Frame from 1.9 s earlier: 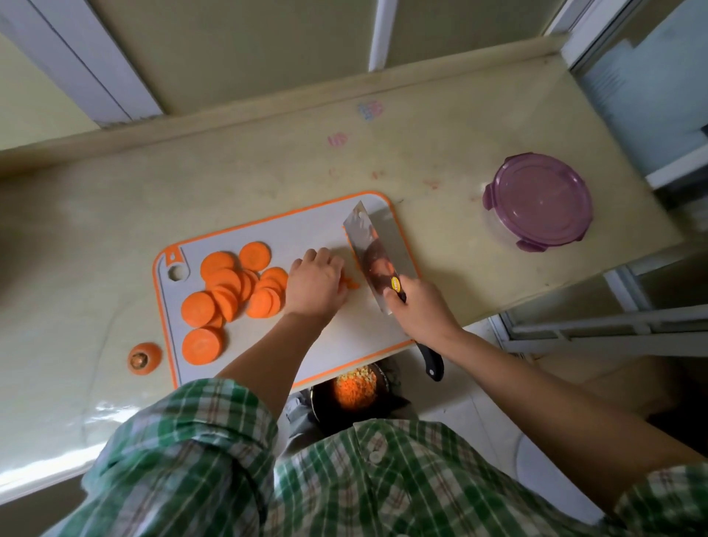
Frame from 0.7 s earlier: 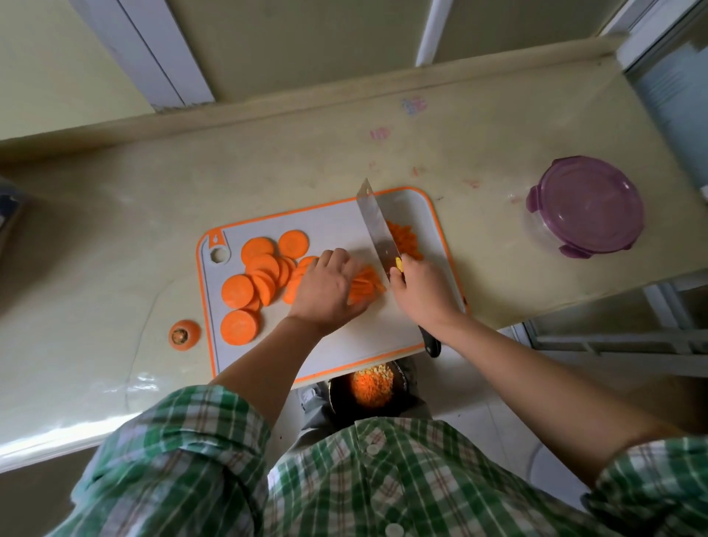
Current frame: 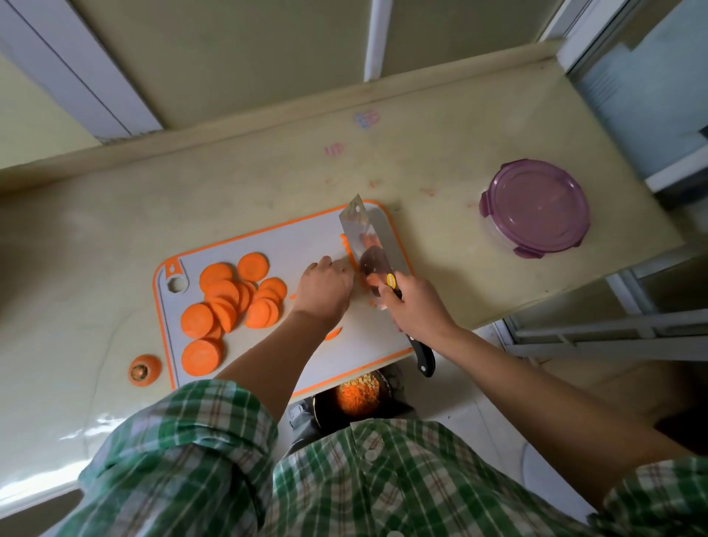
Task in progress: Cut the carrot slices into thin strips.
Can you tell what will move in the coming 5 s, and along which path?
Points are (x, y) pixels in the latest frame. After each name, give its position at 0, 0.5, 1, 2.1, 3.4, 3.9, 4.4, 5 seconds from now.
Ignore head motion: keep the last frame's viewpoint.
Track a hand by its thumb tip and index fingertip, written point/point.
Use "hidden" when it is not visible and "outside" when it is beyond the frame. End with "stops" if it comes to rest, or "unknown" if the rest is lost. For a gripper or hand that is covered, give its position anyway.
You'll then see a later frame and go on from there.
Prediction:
cleaver with black handle: (378, 269) (376, 263) (359, 271) (356, 272) (355, 266) (353, 259) (368, 255) (345, 255)
bunch of carrot strips: (331, 284) (333, 269) (318, 288) (324, 284) (318, 267) stops
left hand: (340, 285)/(343, 276) (322, 274)/(326, 262) (315, 305)/(316, 276) (322, 294)/(313, 279) (291, 277)/(300, 254) (321, 277)/(313, 258) (324, 270)/(315, 255) (320, 270)/(313, 262)
right hand: (382, 282)/(391, 296) (382, 278)/(393, 294) (364, 285)/(378, 299) (363, 285)/(379, 297) (363, 277)/(371, 286) (358, 269)/(366, 277) (368, 269)/(374, 280) (351, 263)/(359, 269)

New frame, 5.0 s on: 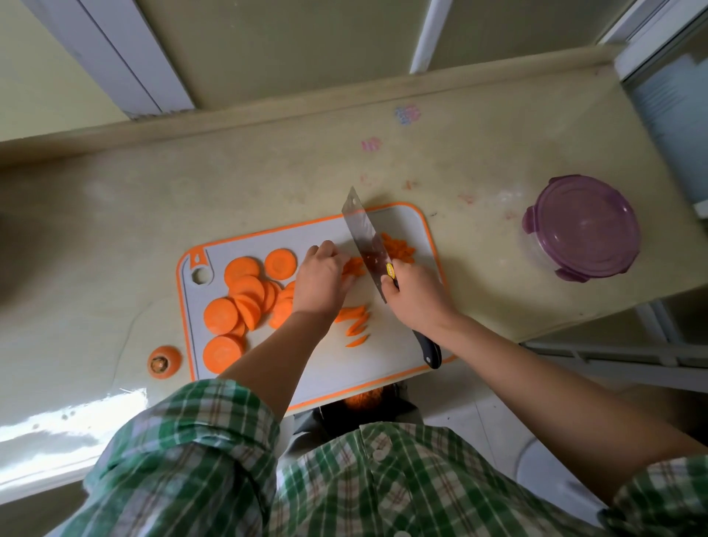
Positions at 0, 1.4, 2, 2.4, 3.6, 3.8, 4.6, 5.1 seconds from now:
cleaver with black handle: (379, 261) (367, 267) (369, 264) (364, 265) (363, 257) (361, 263) (361, 260) (355, 270)
bunch of carrot strips: (353, 267) (352, 266) (349, 266) (350, 268) (343, 269) stops
left hand: (350, 273)/(343, 264) (343, 286)/(342, 282) (340, 279)/(337, 274) (339, 282)/(340, 279) (346, 276)/(339, 266) (342, 277)/(337, 271) (340, 281)/(334, 270) (338, 283)/(337, 280)
right hand: (386, 271)/(393, 277) (375, 277)/(379, 289) (377, 271)/(385, 281) (371, 276)/(378, 288) (370, 269)/(378, 279) (368, 272)/(376, 283) (367, 269)/(376, 279) (362, 280)/(370, 291)

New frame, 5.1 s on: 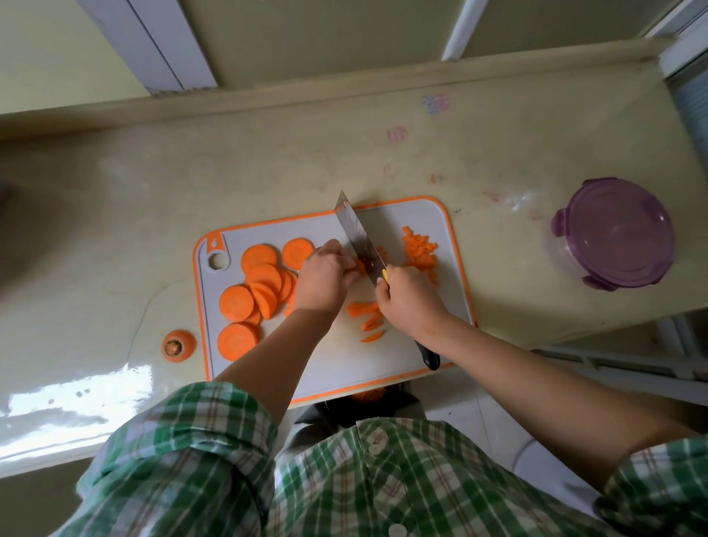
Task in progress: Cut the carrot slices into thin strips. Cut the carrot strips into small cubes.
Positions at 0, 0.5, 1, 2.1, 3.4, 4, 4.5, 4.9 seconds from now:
cleaver with black handle: (375, 265) (377, 260) (370, 265) (363, 255) (372, 247) (414, 247) (393, 274) (394, 278)
pile of diced carrot: (419, 251) (419, 251) (419, 251) (419, 251) (419, 251) (424, 299) (424, 257) (424, 257)
left hand: (355, 277)/(354, 273) (355, 279)/(347, 277) (354, 277)/(352, 277) (349, 273)/(345, 273) (324, 287)/(322, 290) (338, 288)/(342, 283) (383, 258)/(402, 277) (377, 259)/(393, 279)
right hand: (382, 276)/(389, 287) (383, 270)/(390, 281) (377, 275)/(383, 288) (371, 265)/(381, 275) (373, 257)/(386, 271) (419, 257)/(421, 272) (402, 300)/(412, 277) (431, 284)/(402, 250)

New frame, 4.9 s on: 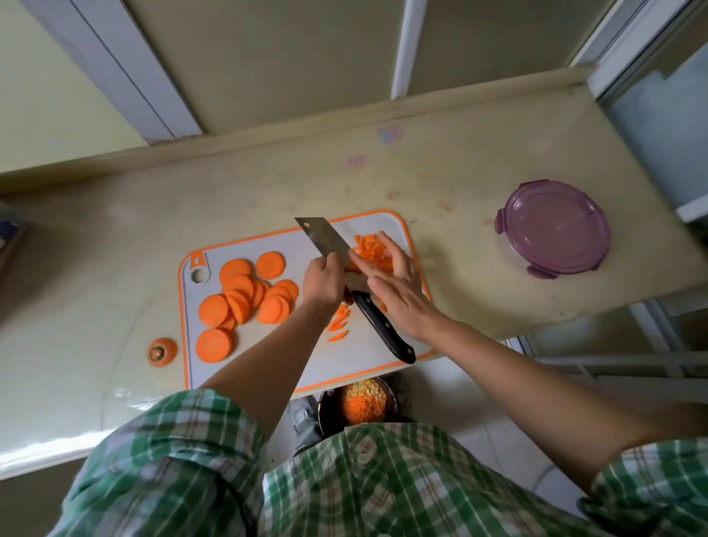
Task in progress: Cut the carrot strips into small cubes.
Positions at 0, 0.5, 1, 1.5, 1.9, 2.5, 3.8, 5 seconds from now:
cleaver with black handle: (350, 277) (349, 281) (340, 284) (326, 284) (348, 249) (361, 281) (357, 289) (344, 286)
small bunch of carrot strips: (338, 321) (338, 321) (338, 321) (338, 321) (338, 321) (338, 302) stops
left hand: (333, 261)/(348, 277) (332, 259)/(346, 278) (325, 259)/(336, 279) (303, 262)/(320, 278) (346, 253)/(340, 264) (331, 316)/(322, 300) (333, 309)/(332, 289) (330, 309)/(327, 308)
right hand: (373, 274)/(351, 250) (366, 281)/(352, 254) (355, 273)/(349, 251) (361, 274)/(357, 257) (360, 283)/(354, 272) (374, 305)/(372, 307) (369, 305)/(374, 303) (354, 301)/(356, 303)

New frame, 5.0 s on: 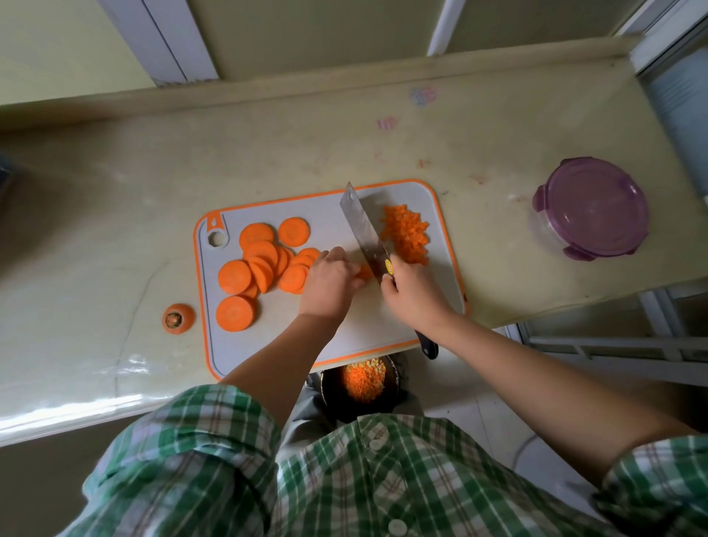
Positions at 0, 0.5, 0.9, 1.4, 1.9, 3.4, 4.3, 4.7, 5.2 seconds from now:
cleaver with black handle: (377, 258) (375, 267) (375, 261) (373, 268) (376, 259) (365, 276) stops
small bunch of carrot strips: (363, 272) (360, 274) (359, 273) (358, 277) (357, 276) (351, 280) stops
left hand: (357, 281)/(354, 280) (358, 281)/(354, 281) (359, 282)/(352, 277) (359, 284)/(350, 278) (357, 285)/(343, 278) (350, 288)/(342, 286) (343, 296)/(337, 291) (343, 287)/(337, 285) (346, 286)/(341, 282)
right hand: (387, 274)/(389, 276) (387, 284)/(390, 288) (387, 276)/(389, 279) (382, 284)/(385, 288) (387, 273)/(388, 275) (375, 294)/(376, 295) (374, 296)/(376, 298) (372, 295)/(374, 295) (374, 289)/(376, 291)

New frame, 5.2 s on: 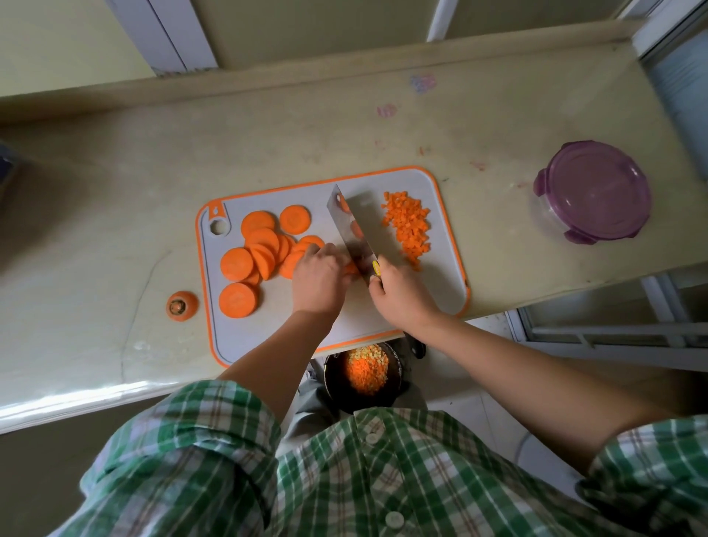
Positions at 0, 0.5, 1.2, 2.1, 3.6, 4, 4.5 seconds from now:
cleaver with black handle: (366, 260) (362, 265) (371, 253) (388, 250) (376, 214) (404, 239) (413, 238)
round carrot slices: (258, 224) (258, 224) (258, 224) (258, 224) (309, 212) (364, 252) (366, 251)
left hand: (347, 273)/(343, 269) (335, 279)/(336, 278) (336, 274)/(325, 264) (319, 266)/(317, 257) (303, 206)/(295, 205) (356, 248)/(344, 241) (369, 267)/(355, 233)
right hand: (375, 275)/(378, 276) (373, 281)/(377, 283) (377, 268)/(379, 275) (394, 266)/(396, 269) (382, 230)/(385, 235) (411, 255)/(420, 259) (421, 253)/(426, 256)

